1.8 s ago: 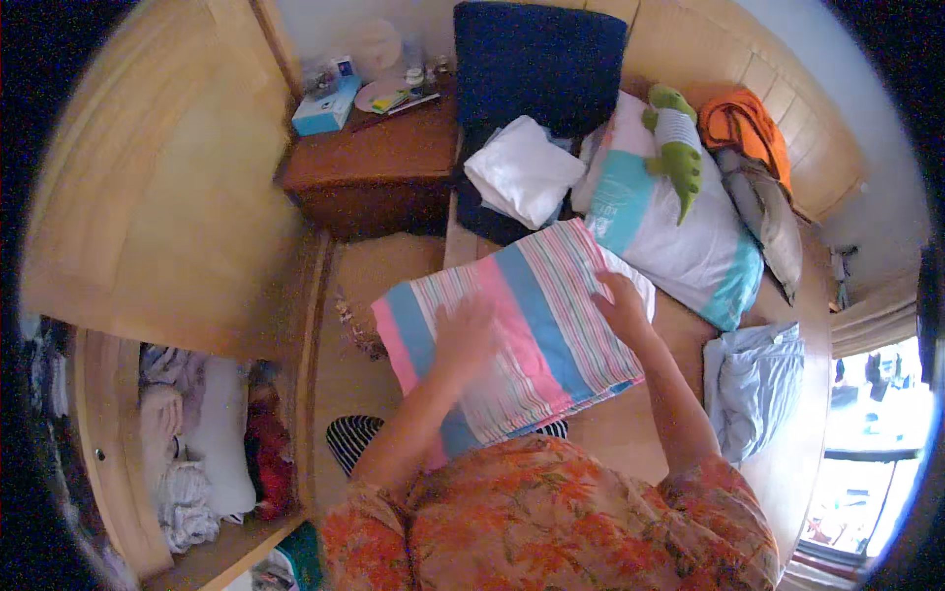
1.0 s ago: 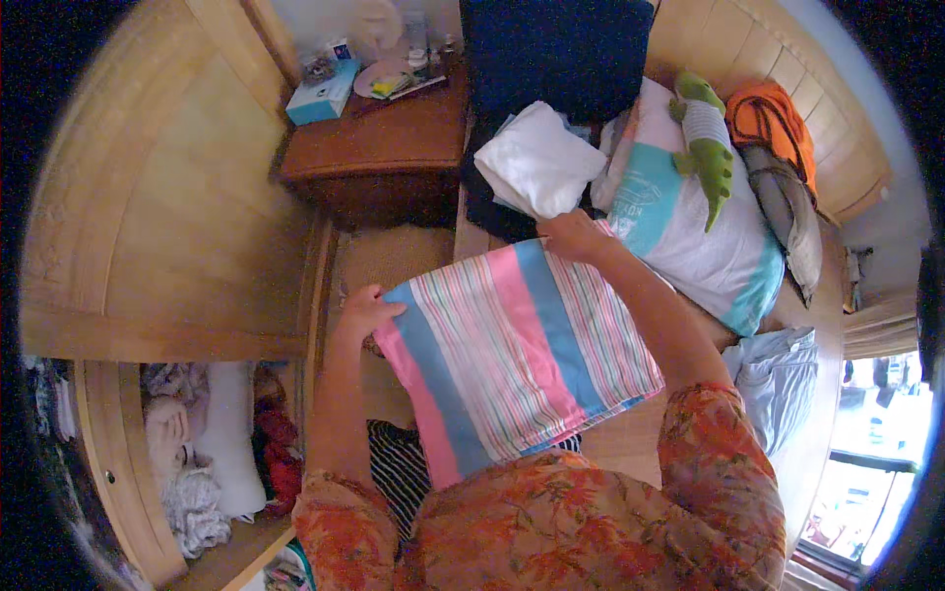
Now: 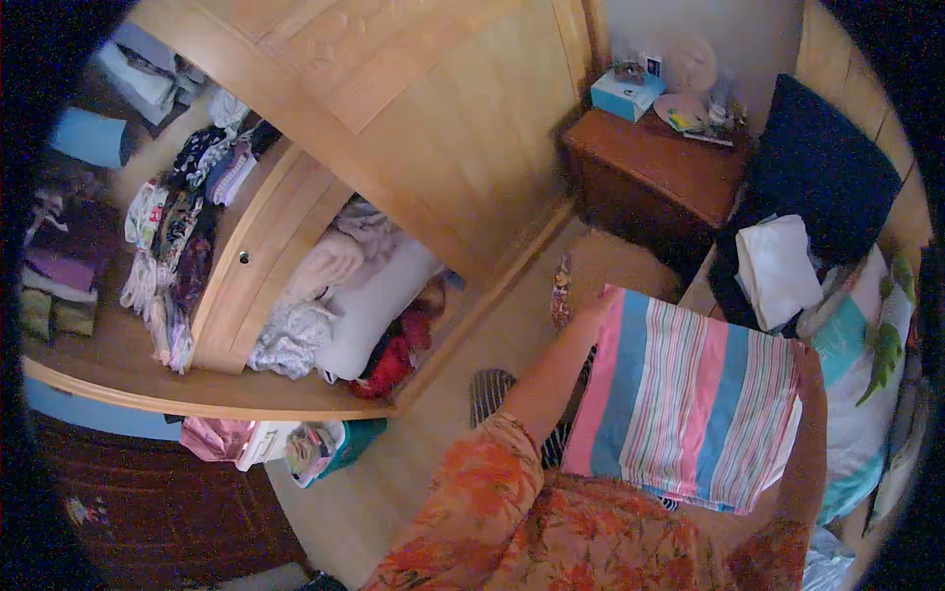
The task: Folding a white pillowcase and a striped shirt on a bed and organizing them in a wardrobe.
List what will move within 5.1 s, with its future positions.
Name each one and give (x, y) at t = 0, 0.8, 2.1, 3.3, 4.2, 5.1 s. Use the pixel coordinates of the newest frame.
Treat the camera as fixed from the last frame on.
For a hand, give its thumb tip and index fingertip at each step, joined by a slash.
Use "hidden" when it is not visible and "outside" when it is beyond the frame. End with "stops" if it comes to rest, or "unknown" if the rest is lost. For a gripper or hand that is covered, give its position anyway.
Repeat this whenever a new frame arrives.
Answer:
pink, blue and white striped cloth: (682, 402) (685, 401) (647, 377) (629, 411) (643, 391) (657, 378)
left hand: (613, 291)/(611, 296) (618, 306)/(607, 287) (653, 443)/(666, 415) (583, 417)/(593, 413) (591, 431)/(595, 427) (609, 383)/(607, 337)
right hand: (793, 345)/(794, 342) (791, 395)/(788, 396) (651, 399)/(663, 353) (609, 387)/(606, 368) (662, 285)/(662, 272) (719, 349)/(719, 311)

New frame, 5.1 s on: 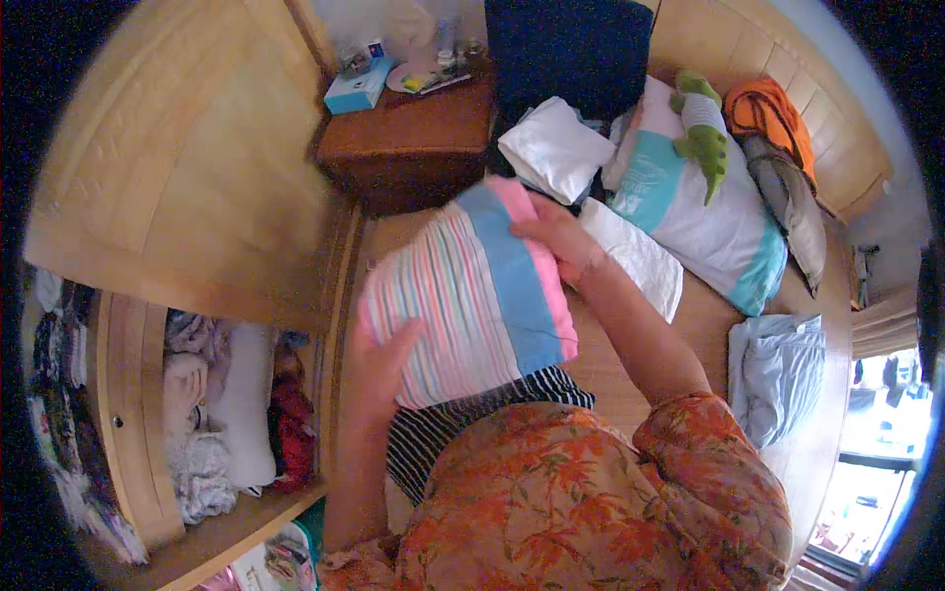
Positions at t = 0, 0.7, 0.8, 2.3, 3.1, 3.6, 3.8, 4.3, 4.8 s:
pink, blue and white striped cloth: (470, 298) (482, 342) (479, 341) (496, 344) (495, 345) (496, 344) (495, 339) (502, 348) (500, 382)
left hand: (422, 329)/(401, 294) (427, 315)/(440, 311) (423, 306)/(436, 302) (455, 383)/(453, 367) (452, 372)/(445, 355) (451, 368)/(449, 356) (454, 368)/(448, 352) (459, 378)/(445, 359) (482, 448)/(488, 437)
right hand: (512, 237)/(496, 208) (500, 277)/(491, 260) (495, 269)/(487, 251) (565, 372)/(558, 358) (555, 345)/(553, 320) (502, 294)/(494, 270) (460, 278)/(456, 263) (497, 307)/(487, 288) (512, 339)/(496, 332)

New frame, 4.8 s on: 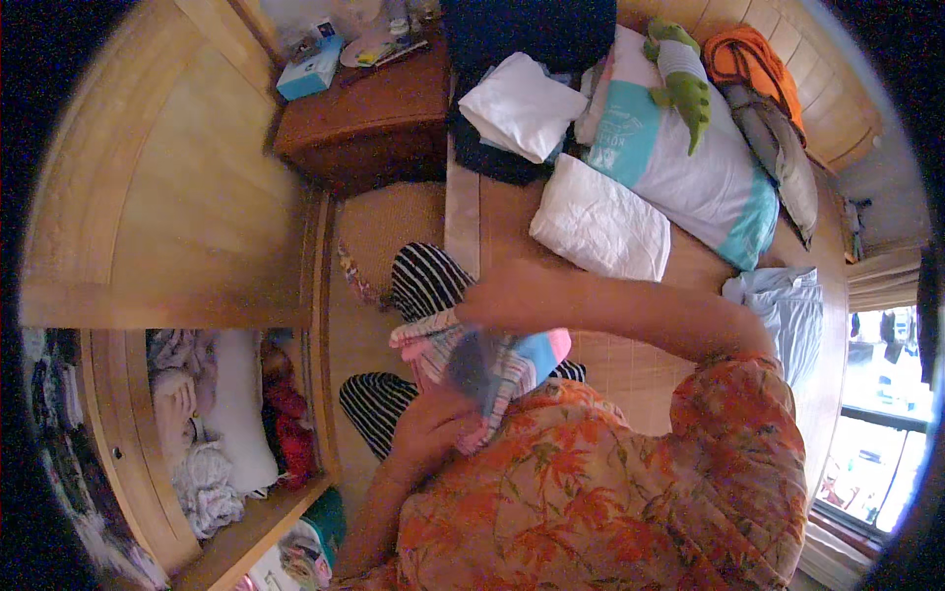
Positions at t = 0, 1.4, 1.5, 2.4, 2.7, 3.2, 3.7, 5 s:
pink, blue and white striped cloth: (480, 362) (507, 368) (506, 366) (491, 354) (487, 353) (484, 351) (482, 347) (481, 340)
left hand: (468, 433)/(472, 421) (456, 416)/(474, 397) (458, 418)/(476, 394) (457, 411)/(465, 390) (451, 416)/(468, 390) (456, 415)/(464, 383) (457, 403)/(458, 375) (452, 369)/(445, 349)
right hand: (490, 315)/(471, 308) (555, 331)/(552, 321) (554, 299)/(553, 303) (501, 287)/(497, 260) (519, 297)/(513, 291) (501, 332)/(483, 311) (493, 327)/(477, 314) (479, 305)/(476, 298)

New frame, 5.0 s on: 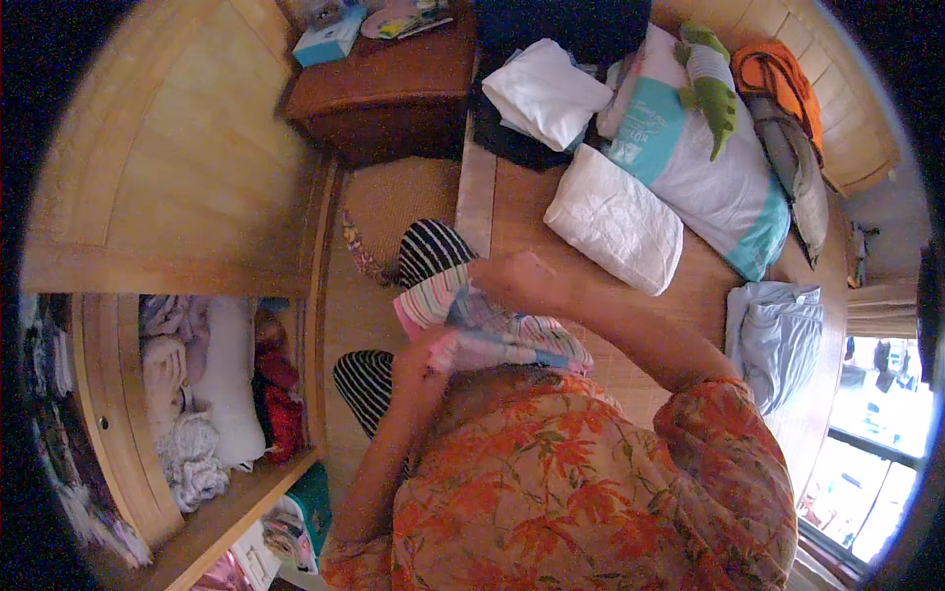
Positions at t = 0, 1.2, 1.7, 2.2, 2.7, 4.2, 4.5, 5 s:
pink, blue and white striped cloth: (487, 325) (480, 305) (474, 291) (474, 293) (477, 293) (497, 304) (495, 298) (488, 313)
left hand: (455, 353)/(450, 332) (530, 314)/(525, 287) (491, 280)/(491, 268) (505, 266)/(507, 257) (512, 269)/(520, 247) (519, 350)/(532, 328) (511, 346)/(513, 330) (448, 330)/(436, 291)
right hand: (487, 288)/(484, 281) (490, 269)/(472, 255) (506, 263)/(496, 250) (521, 256)/(512, 243) (524, 261)/(526, 250) (536, 292)/(527, 263) (555, 245)/(528, 257) (537, 268)/(539, 253)

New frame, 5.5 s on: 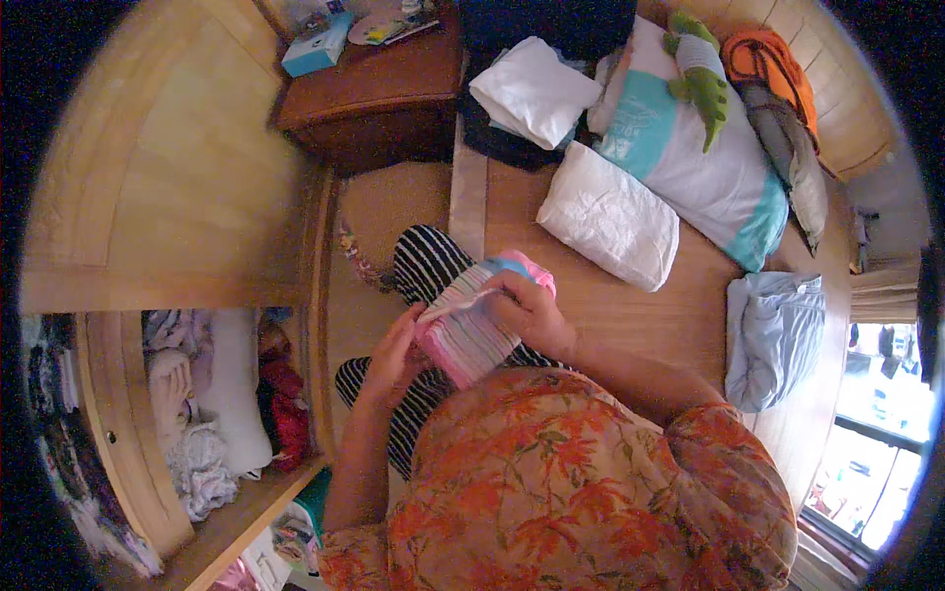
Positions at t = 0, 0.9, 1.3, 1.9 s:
pink, blue and white striped cloth: (480, 318) (486, 314) (491, 314) (505, 321)
left hand: (420, 325)/(428, 308) (443, 362)/(437, 344) (457, 322)/(440, 317) (470, 348)/(449, 328)
right hand: (493, 305)/(487, 298) (491, 367)/(485, 356) (498, 358)/(492, 349) (521, 241)/(524, 247)

